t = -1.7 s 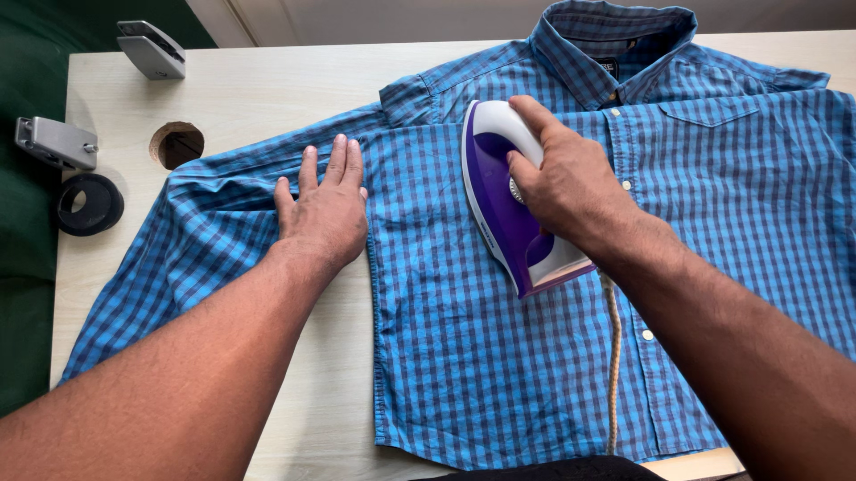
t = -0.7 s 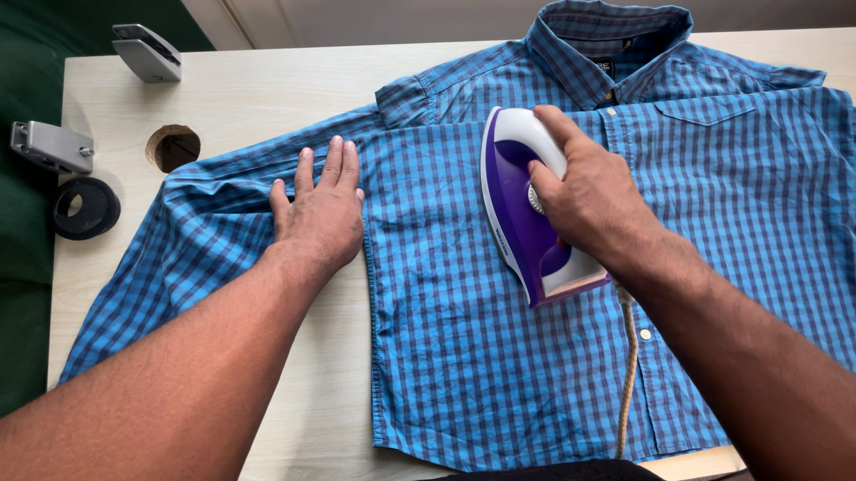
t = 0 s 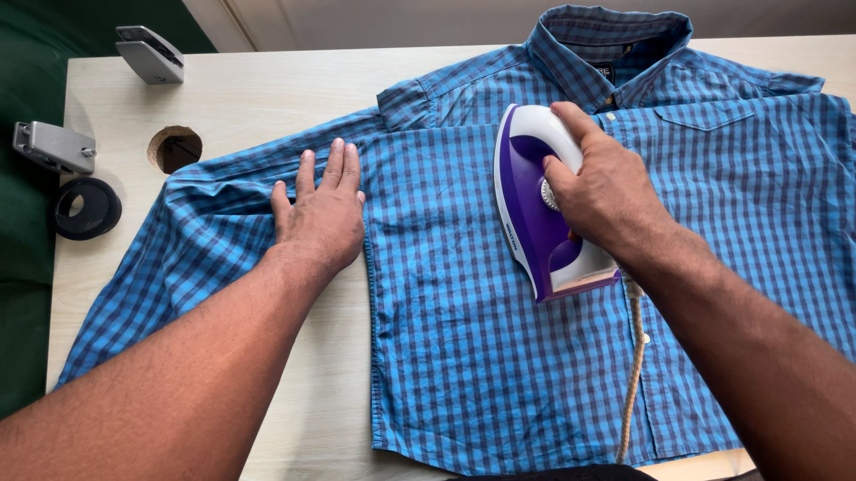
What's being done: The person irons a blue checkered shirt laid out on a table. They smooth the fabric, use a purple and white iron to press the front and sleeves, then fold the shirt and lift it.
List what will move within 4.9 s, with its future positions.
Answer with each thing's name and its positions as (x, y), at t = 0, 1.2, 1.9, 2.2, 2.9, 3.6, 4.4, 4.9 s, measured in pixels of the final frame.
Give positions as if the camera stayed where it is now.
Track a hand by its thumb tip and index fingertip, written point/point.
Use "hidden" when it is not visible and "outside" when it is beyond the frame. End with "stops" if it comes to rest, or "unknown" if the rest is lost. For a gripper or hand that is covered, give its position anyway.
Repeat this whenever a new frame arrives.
purple and white iron: (551, 206) (574, 226) (577, 219) (582, 216) (594, 227) (592, 224) (589, 220) (572, 241)
right hand: (551, 161)/(564, 106) (582, 187)/(600, 136) (584, 175)/(605, 122) (590, 172)/(612, 122) (605, 188)/(624, 136) (608, 186)/(632, 133) (602, 180)/(623, 129) (583, 200)/(600, 147)

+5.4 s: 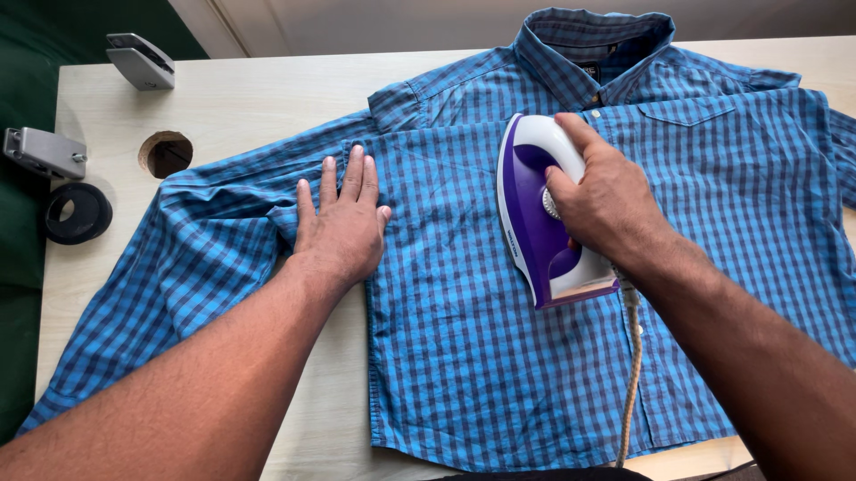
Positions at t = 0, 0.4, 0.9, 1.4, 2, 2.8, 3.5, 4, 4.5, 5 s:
purple and white iron: (551, 212) (540, 220) (539, 233) (512, 221) (489, 226) (480, 225) (467, 228) (458, 250) (450, 247) (433, 226)
left hand: (383, 208)/(367, 159) (379, 209)/(362, 159) (376, 210)/(364, 161) (375, 211)/(363, 163) (365, 209)/(358, 162) (361, 207)/(352, 162) (360, 207)/(353, 159) stops
right hand: (552, 171)/(567, 117) (539, 181)/(548, 124) (534, 198)/(538, 137) (501, 188)/(504, 128) (476, 196)/(474, 135) (465, 193)/(462, 133) (451, 194)/(444, 132) (445, 222)/(438, 160) (432, 215)/(421, 153) (409, 190)/(397, 128)

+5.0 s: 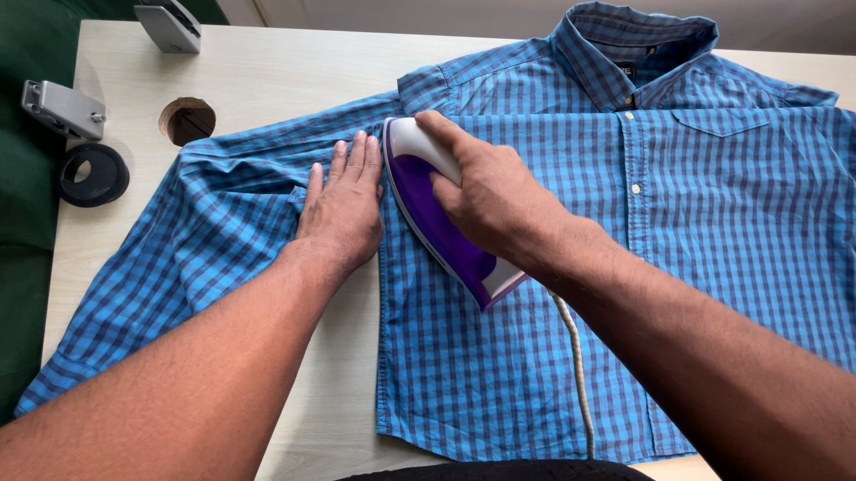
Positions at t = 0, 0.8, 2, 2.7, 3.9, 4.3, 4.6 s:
purple and white iron: (455, 214) (455, 243) (458, 284) (464, 313) (474, 327) (484, 340) (478, 330)
left hand: (373, 187)/(372, 139) (370, 186)/(374, 138) (373, 188)/(377, 144) (372, 190)/(378, 144) (381, 213)/(391, 162) (389, 263)/(393, 209) (390, 275)/(388, 218)
right hand: (435, 175)/(428, 110) (439, 212)/(430, 146) (443, 269)/(426, 193) (451, 299)/(432, 222) (468, 316)/(451, 236) (475, 322)/(462, 245) (470, 302)/(463, 232)

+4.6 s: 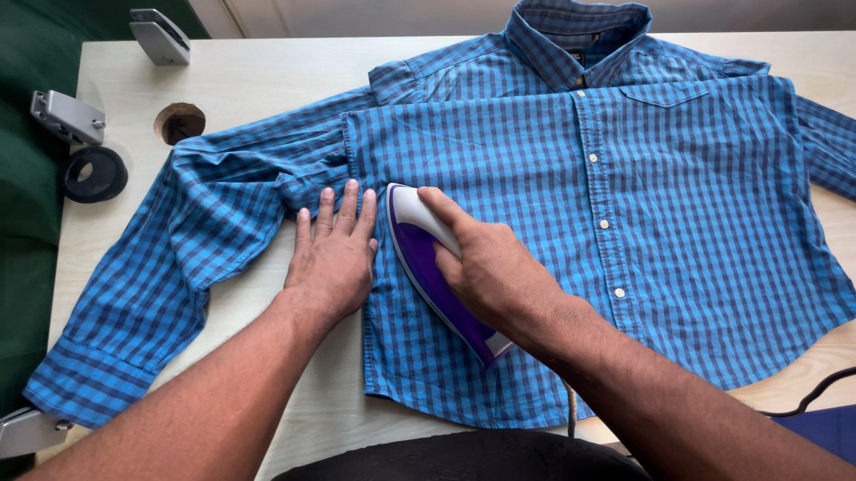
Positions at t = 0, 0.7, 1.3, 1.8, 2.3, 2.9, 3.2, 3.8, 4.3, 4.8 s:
purple and white iron: (448, 273) (462, 272) (481, 291) (495, 281) (511, 284) (533, 296) (533, 276) (553, 278) (564, 292) (568, 277)
left hand: (372, 243)/(368, 192) (377, 252)/(371, 203) (377, 254)/(366, 204) (383, 258)/(364, 210) (380, 263)/(365, 214) (377, 264)/(365, 215) unknown
right hand: (438, 246)/(429, 188) (453, 244)/(447, 188) (473, 260)/(466, 200) (486, 249)/(481, 190) (505, 254)/(502, 195) (528, 267)/(529, 210) (531, 244)/(533, 189) (554, 245)/(560, 189) (567, 257)/(578, 207) (573, 241)/(589, 191)

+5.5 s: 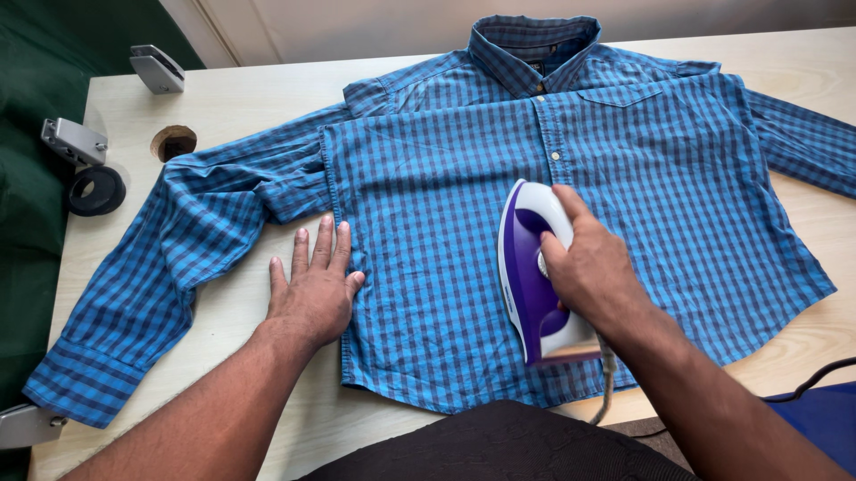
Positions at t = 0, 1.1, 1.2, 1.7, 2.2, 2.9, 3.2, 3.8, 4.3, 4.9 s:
purple and white iron: (544, 273) (549, 291) (547, 280) (539, 295) (523, 272) (507, 275) (500, 302) (479, 286) (468, 295) (459, 308)
right hand: (546, 236)/(560, 191) (554, 256)/(572, 209) (553, 244)/(564, 195) (539, 258)/(548, 208) (517, 239)/(522, 189) (500, 243)/(499, 188) (493, 276)/(493, 218) (468, 260)/(461, 205) (455, 270)/(447, 215) (447, 284)/(433, 230)

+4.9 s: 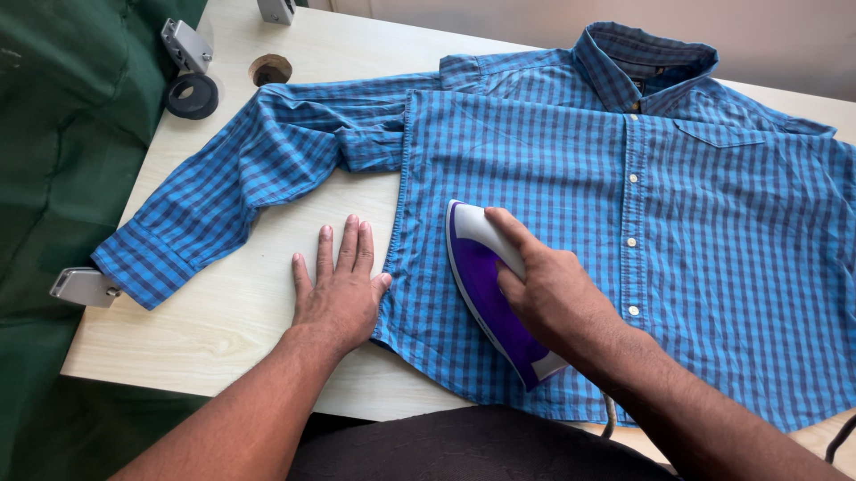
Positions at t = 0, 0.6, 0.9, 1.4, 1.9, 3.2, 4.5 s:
purple and white iron: (504, 293) (495, 262) (488, 287) (478, 259) (472, 282) (463, 267) (464, 313)
right hand: (500, 266)/(499, 212) (488, 234)/(486, 182) (479, 261)/(478, 209) (466, 233)/(463, 182) (458, 258)/(454, 204) (452, 243)/(441, 191) (451, 297)/(431, 240)

